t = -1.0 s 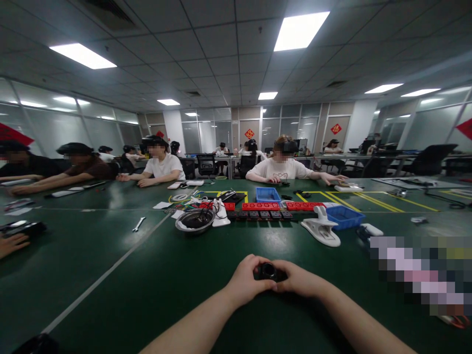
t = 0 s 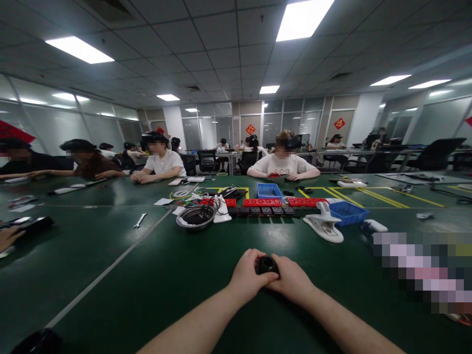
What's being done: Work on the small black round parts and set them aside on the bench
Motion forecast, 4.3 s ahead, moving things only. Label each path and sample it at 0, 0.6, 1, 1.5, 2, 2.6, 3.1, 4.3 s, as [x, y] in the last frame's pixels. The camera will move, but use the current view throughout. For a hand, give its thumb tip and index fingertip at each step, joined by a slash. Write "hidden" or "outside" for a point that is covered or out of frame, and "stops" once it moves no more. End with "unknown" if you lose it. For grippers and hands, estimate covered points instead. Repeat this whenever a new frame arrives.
right hand: [265, 281]/[269, 269] [277, 285]/[268, 274] [274, 286]/[268, 272] [269, 290]/[264, 264] [277, 285]/[268, 274] [268, 281]/[273, 269] [277, 289]/[264, 270] [266, 285]/[267, 265]

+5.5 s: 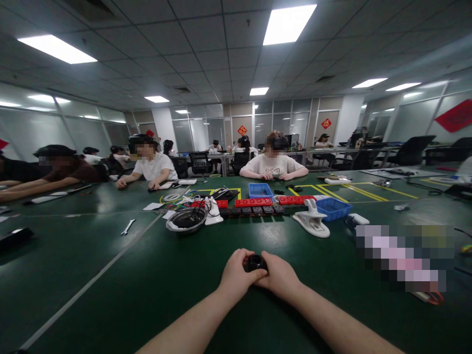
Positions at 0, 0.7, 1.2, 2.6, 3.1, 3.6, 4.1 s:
small black round housing: [254, 263] [252, 269] [254, 268] [79, 340] [64, 351] stops
black round cap: [262, 265] [259, 263] [272, 251] [263, 267] [261, 270] [259, 275] [202, 279]
left hand: [264, 273]/[256, 258] [263, 282]/[256, 264] [264, 281]/[253, 265] outside/[91, 329] [194, 353]/[195, 299] [268, 292]/[263, 264] [206, 292]/[208, 270]
right hand: [256, 278]/[262, 267] [258, 264]/[258, 246] [266, 254]/[270, 243] [261, 276]/[255, 255] [261, 279]/[252, 256] [264, 256]/[263, 239] [262, 261]/[260, 243]

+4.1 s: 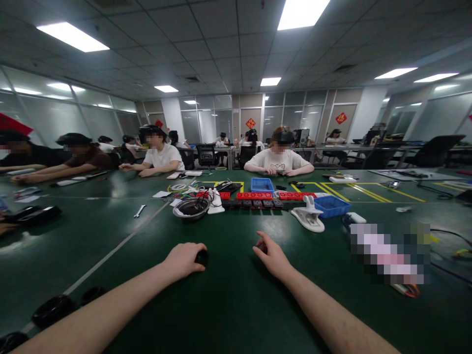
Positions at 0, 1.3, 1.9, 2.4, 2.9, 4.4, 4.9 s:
black round cap: [201, 258] [94, 279] [98, 290] [86, 300] stops
small black round assembly: hidden hidden hidden hidden hidden outside [428, 327]
left hand: [204, 269]/[207, 252] [90, 288]/[107, 266] [89, 302]/[108, 280] [68, 314]/[100, 291] [80, 302]/[104, 273] unknown
right hand: [256, 248]/[255, 233] [256, 251]/[254, 248] [255, 252]/[253, 249] [256, 252]/[253, 250] [255, 253]/[253, 250] outside [418, 331]/[414, 310]

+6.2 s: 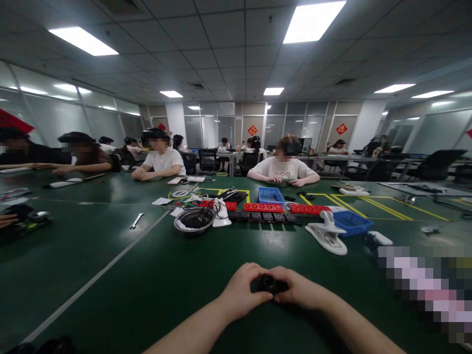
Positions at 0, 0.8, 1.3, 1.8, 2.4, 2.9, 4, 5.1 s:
left hand: [271, 300]/[274, 277] [268, 291]/[261, 277] [274, 300]/[267, 272] [270, 296]/[268, 268] [269, 296]/[269, 274] [269, 298]/[269, 278] stops
right hand: [277, 301]/[265, 289] [266, 292]/[268, 285] [267, 300]/[265, 285] [272, 303]/[262, 279] [269, 300]/[265, 287] stops

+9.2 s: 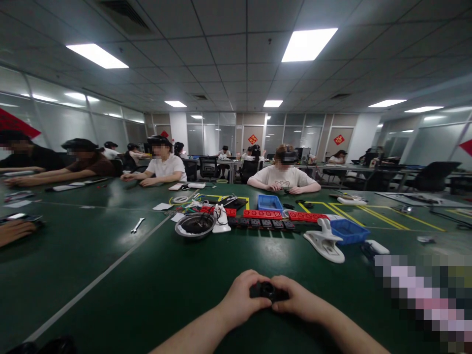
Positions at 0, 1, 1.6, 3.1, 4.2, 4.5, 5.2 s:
right hand: [274, 309]/[268, 297] [274, 312]/[262, 293] [274, 311]/[266, 296] [269, 309]/[271, 296] [276, 311]/[271, 298] [268, 311]/[272, 297] [278, 321]/[268, 299]

